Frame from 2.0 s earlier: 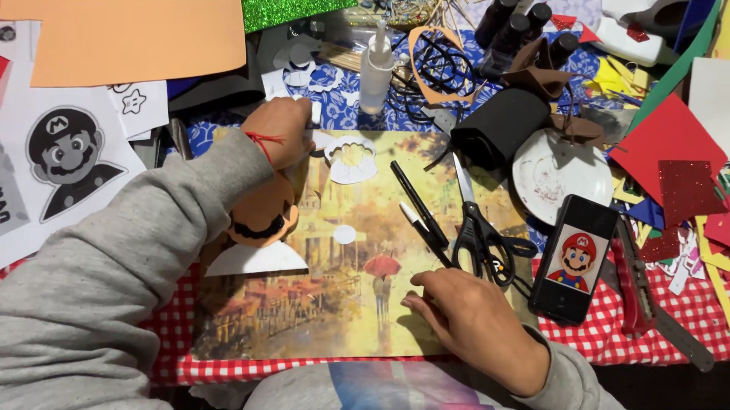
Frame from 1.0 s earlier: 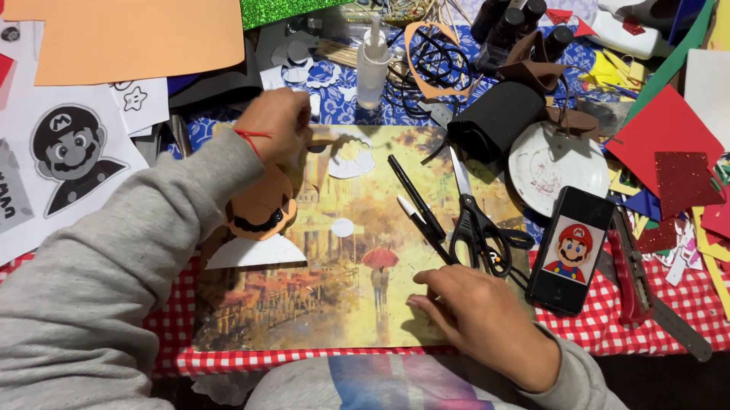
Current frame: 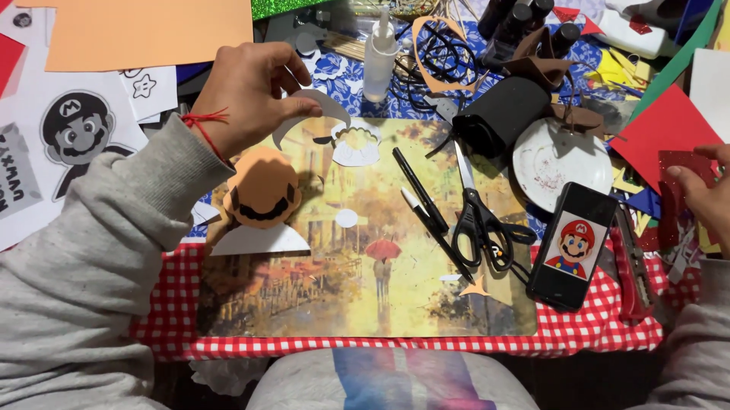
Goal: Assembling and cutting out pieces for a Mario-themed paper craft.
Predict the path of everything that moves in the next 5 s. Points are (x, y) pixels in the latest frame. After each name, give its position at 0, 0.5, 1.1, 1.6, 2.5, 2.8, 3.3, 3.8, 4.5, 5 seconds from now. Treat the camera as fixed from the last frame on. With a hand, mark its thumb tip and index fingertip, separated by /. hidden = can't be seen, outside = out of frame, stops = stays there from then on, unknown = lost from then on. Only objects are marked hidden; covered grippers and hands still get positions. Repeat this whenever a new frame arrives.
curved white paper hat template: (317, 104) (323, 113) (320, 114) (312, 126) stops
white paper face template: (355, 146) (355, 146) (355, 146) (372, 151) (347, 224) (336, 297) (361, 289) (393, 295) (390, 300) (378, 289)
left hand: (320, 108)/(302, 83) (326, 116)/(313, 97) (313, 106)/(315, 81) (351, 161)/(354, 153) (346, 205)/(350, 187) (344, 278)/(350, 268) (365, 272)/(366, 258) (399, 297)/(397, 275) (385, 281)/(388, 271) (372, 273)/(370, 262)
right hand: (674, 169)/(698, 158) (669, 172)/(685, 163) (680, 166)/(696, 159) (480, 304)/(482, 284) (491, 289)/(494, 276) (471, 297)/(472, 285) (443, 304)/(443, 292) (425, 285)/(421, 267) (488, 256)/(489, 240) (518, 274)/(521, 260)

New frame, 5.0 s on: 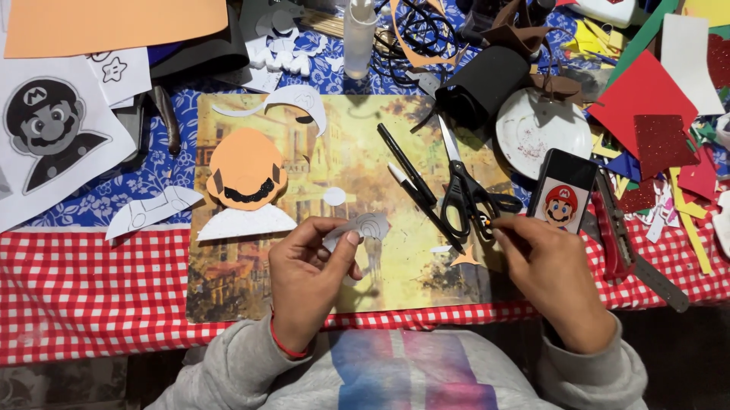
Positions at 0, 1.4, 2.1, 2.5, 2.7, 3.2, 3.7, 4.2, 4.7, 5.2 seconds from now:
white paper face template: (360, 230) (370, 228) (382, 237) (385, 239) (387, 240) (387, 239) (388, 239) (387, 241) (387, 240) (382, 236)
black-handled scissors: (459, 177) (410, 276) (409, 269) stops
left hand: (356, 238)/(354, 229) (359, 245)/(353, 236) (373, 254)/(366, 246) (378, 256)/(371, 250) stops
right hand: (494, 233)/(496, 221) (436, 332)/(385, 277) (423, 329)/(380, 258) (422, 329)/(383, 268) (424, 329)/(384, 269) (425, 327)/(383, 266) (428, 326)/(385, 272) (425, 328)/(386, 270) (427, 326)/(385, 269) (419, 327)/(389, 270)

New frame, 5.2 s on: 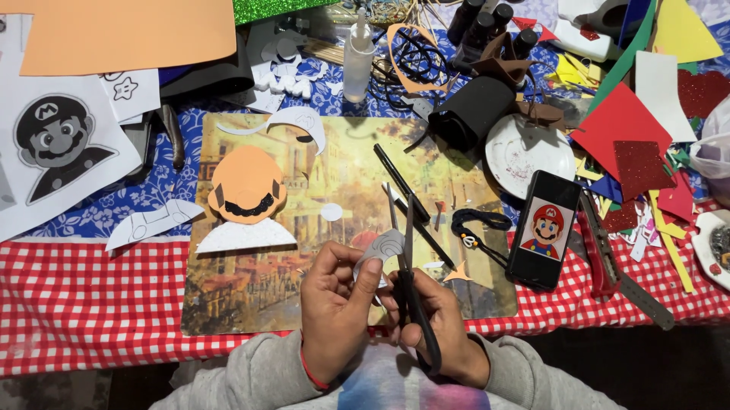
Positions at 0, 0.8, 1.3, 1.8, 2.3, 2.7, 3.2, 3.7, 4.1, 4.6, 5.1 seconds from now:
white paper face template: (382, 247) (376, 247) (373, 247) (373, 249) (371, 250) (372, 251) (373, 253) (371, 254) (369, 255) stops
black-handled scissors: (407, 279) (406, 280) (404, 282) (407, 284) (405, 286) (406, 286) (407, 286) (407, 288) (406, 288) stops
left hand: (377, 266)/(369, 264) (370, 263)/(364, 260) (365, 262)/(363, 259) (365, 262)/(363, 260) (360, 261)/(360, 259) (362, 262)/(362, 259) (363, 264)/(363, 261) (360, 260)/(361, 259) stops
right hand: (417, 335)/(387, 282) (411, 336)/(384, 288) (406, 341)/(384, 293) (419, 344)/(386, 295) (418, 347)/(387, 298) (417, 349)/(386, 298) (419, 348)/(388, 297) (420, 348)/(387, 301) (419, 349)/(387, 301) (418, 352)/(388, 305) (421, 354)/(390, 308)

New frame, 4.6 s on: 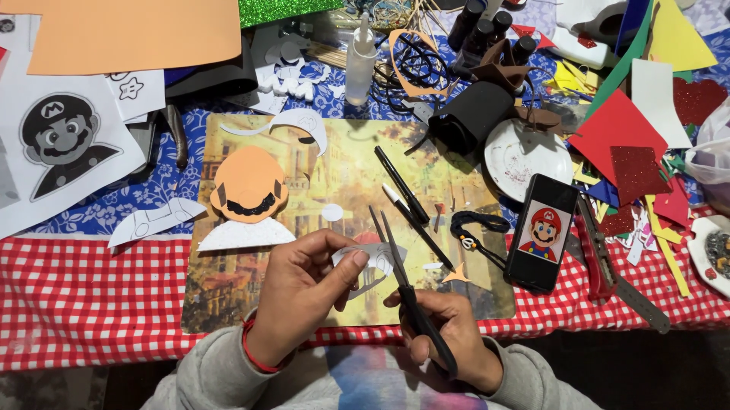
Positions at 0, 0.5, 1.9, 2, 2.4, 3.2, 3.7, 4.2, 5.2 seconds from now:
white paper face template: (371, 259) (369, 259) (372, 239) (371, 239) (372, 240) (375, 238) (376, 238) (373, 230) (378, 231)
left hand: (360, 257)/(361, 260) (362, 254)/(362, 259) (388, 260)/(390, 261) (388, 260)/(391, 260) (388, 263)/(385, 265) (384, 260)/(377, 267) stops
right hand: (419, 351)/(389, 305) (422, 353)/(391, 308) (419, 337)/(395, 295) (420, 338)/(394, 297) (423, 340)/(394, 301) stops

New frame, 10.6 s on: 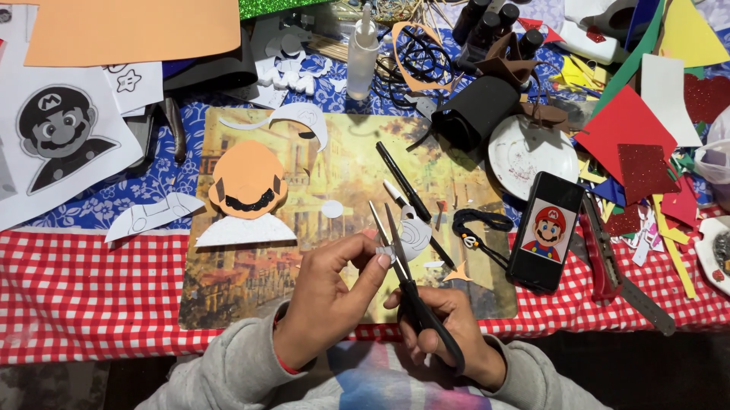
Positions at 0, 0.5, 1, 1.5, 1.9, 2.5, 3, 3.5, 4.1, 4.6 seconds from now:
white paper face template: (408, 236) (408, 238) (408, 239) (367, 276) stops
black-handled scissors: (409, 287) (408, 289) (407, 289) (407, 287) (439, 265) (432, 267) (426, 274) (413, 288) (453, 252) (448, 259)
tiny white paper eye cutout: hidden hidden hidden (379, 257) (376, 240) (349, 191) stops
left hand: (387, 259)/(378, 261) (383, 260)/(372, 265) (381, 262)/(372, 267) (380, 260)/(372, 269) (373, 245)/(379, 249) (344, 209)/(347, 191) (380, 245)/(381, 218) (377, 234)/(375, 232) (328, 274)/(335, 238) (353, 275)/(345, 252)
right hand: (430, 339)/(390, 307) (426, 343)/(390, 309) (422, 342)/(389, 309) (413, 333)/(393, 308) (422, 304)/(412, 287) (433, 310)/(410, 293) (432, 316)/(404, 300) (419, 332)/(396, 315) (433, 289)/(429, 266) (430, 294)/(425, 270)

